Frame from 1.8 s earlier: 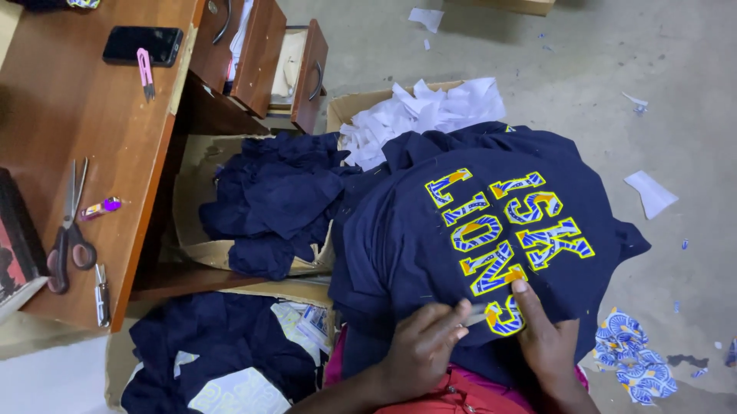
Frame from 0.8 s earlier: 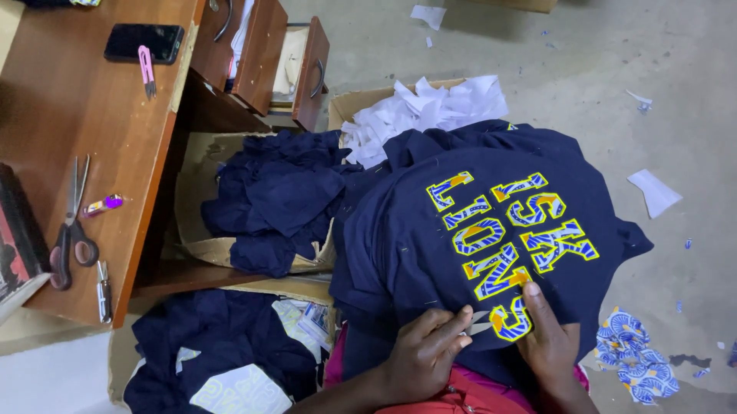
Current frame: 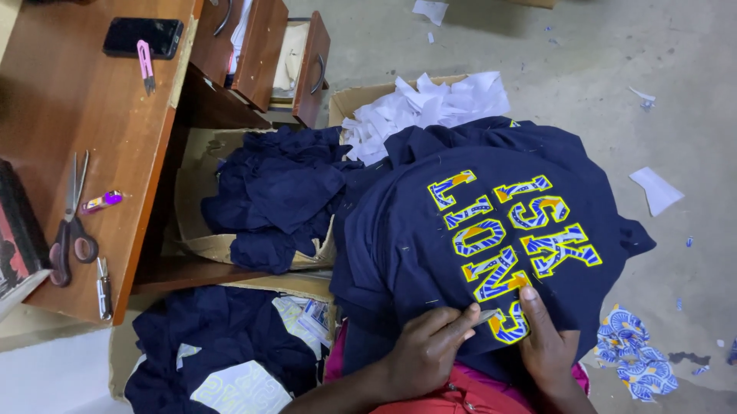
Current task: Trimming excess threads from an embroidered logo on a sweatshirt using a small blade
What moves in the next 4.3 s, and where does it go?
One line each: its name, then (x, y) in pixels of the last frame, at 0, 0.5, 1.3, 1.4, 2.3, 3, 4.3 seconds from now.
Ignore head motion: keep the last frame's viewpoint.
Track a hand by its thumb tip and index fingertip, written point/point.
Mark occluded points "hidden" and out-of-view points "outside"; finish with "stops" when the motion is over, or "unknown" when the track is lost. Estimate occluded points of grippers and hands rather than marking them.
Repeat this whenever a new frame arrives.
small metal thread snips: (483, 317) (481, 316) (503, 326) (504, 326) (499, 330) (501, 314) (498, 319)
left hand: (470, 331)/(476, 308) (468, 327)/(475, 308) (490, 339)/(497, 306) (495, 339)/(499, 305) (494, 332)/(506, 308) (487, 312)/(514, 307) (490, 319)/(512, 313)
right hand: (520, 299)/(529, 279) (514, 306)/(525, 288) (516, 322)/(560, 298) (524, 314)/(545, 292) (518, 329)/(560, 304) (515, 329)/(547, 289) (536, 317)/(536, 297)

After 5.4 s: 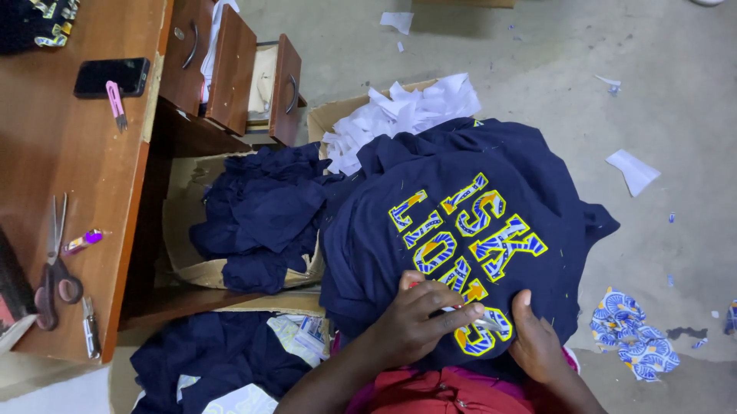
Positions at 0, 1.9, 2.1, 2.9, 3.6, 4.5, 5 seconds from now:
navy sweatshirt with ISK LIONS logo: (458, 238) (445, 253) (448, 257) (440, 249) (422, 249) (441, 226) (441, 226)
navy sweatshirt with ISK LIONS logo: (266, 206) (266, 206) (266, 206) (266, 206) (266, 206) (251, 209) (286, 234)
small metal thread snips: (472, 317) hidden (417, 182) (439, 281) (345, 205) (225, 234) (243, 251)
left hand: (456, 317)/(480, 314) (488, 343)/(490, 338) (424, 188)/(427, 147) (430, 266)/(447, 235) (346, 210)/(356, 197) (224, 220)/(221, 215) unknown
right hand: (500, 329)/(517, 287) (467, 332)/(468, 312) (471, 337)/(480, 288) (496, 329)/(520, 298) (452, 289)/(478, 234) (420, 238)/(417, 215) (439, 237)/(440, 217)

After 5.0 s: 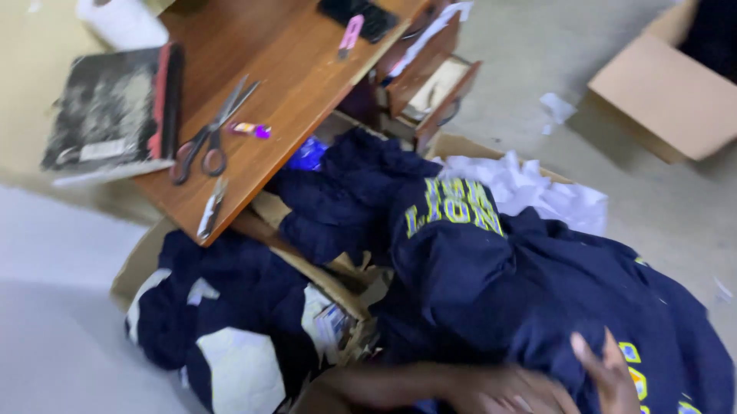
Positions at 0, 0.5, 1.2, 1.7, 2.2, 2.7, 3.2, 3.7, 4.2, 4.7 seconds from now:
navy sweatshirt with ISK LIONS logo: (405, 238) (467, 320) (627, 357) (597, 376) (589, 389) (641, 412) (578, 366) (581, 377) stops
small metal thread snips: (368, 230) (413, 283) (468, 341) (547, 389) (506, 355) outside outside (597, 403) (588, 322) (614, 386)

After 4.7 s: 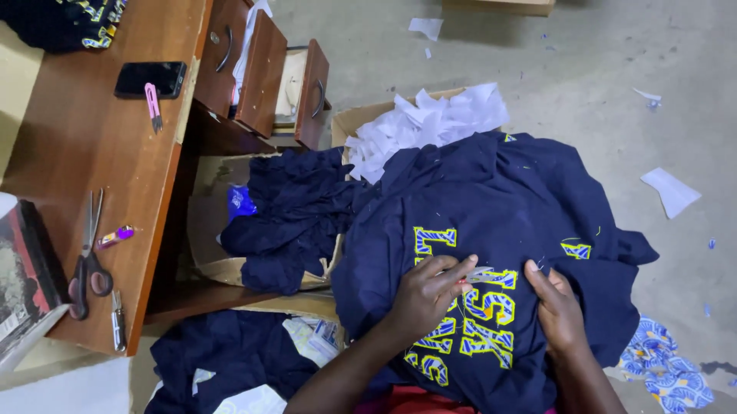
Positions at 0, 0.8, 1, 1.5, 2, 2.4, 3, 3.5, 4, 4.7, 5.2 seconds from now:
small metal thread snips: (472, 277) (487, 284) (486, 284) (494, 283) (490, 283) (488, 282) (499, 293) (491, 290) (490, 305) (482, 316) (477, 317)
left hand: (467, 283)/(474, 258) (477, 292)/(484, 266) (479, 291)/(486, 268) (483, 289)/(494, 269) (478, 289)/(488, 268) (479, 287)/(493, 271) (486, 295)/(500, 283) (486, 295)/(500, 280) (478, 313)/(490, 292) (474, 327)/(480, 302) (484, 327)/(474, 296)
right hand: (529, 262)/(511, 255) (528, 266)/(516, 264) (530, 263)/(517, 260) (529, 261)/(515, 258) (530, 263)/(517, 262) (532, 263)/(516, 258) (535, 262)/(520, 260) (535, 260)/(518, 259) (516, 306)/(521, 270) (517, 294)/(502, 276) (506, 297)/(502, 270)

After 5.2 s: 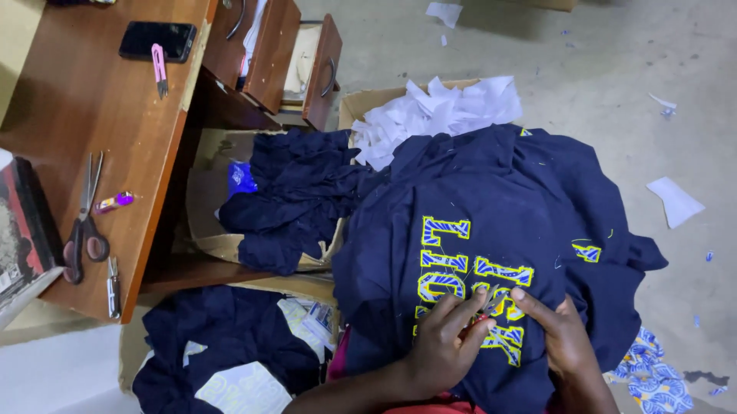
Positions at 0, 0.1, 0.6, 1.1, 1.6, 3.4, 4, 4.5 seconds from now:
small metal thread snips: (484, 309) (487, 310) (481, 304) (482, 307) (479, 301) hidden (456, 286) (458, 302)
left hand: (489, 321)/(483, 288) (491, 321)/(485, 290) (483, 321)/(479, 293) (486, 317)/(486, 292) (474, 315)/(470, 291) unknown
right hand: (514, 292)/(511, 265) (515, 292)/(511, 266) (513, 292)/(510, 265) (514, 294)/(516, 265) (531, 317)/(528, 295) (545, 310)/(539, 288) (541, 274)/(494, 275) (525, 323)/(519, 294)

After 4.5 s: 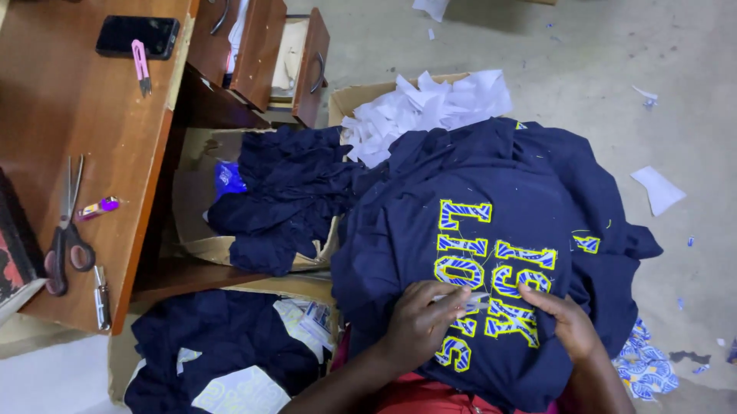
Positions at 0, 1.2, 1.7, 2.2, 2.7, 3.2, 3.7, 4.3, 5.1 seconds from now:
small metal thread snips: (466, 299) (479, 290) (489, 294) (478, 301) (481, 298) (478, 298) (482, 298) (481, 294) (483, 292)
left hand: (462, 310)/(469, 291) (465, 301)/(479, 284) (469, 302)/(488, 287) (471, 315)/(468, 292) (473, 313)/(470, 294) (471, 315)/(469, 297) (470, 314)/(470, 297) (469, 307)/(472, 290) (475, 306)/(474, 287)
right hand: (528, 317)/(520, 289) (523, 321)/(521, 295) (522, 326)/(522, 298) (531, 319)/(530, 294) (529, 315)/(531, 288) (529, 312)/(533, 286) (529, 315)/(534, 287) (532, 310)/(533, 287) (536, 312)/(537, 291)

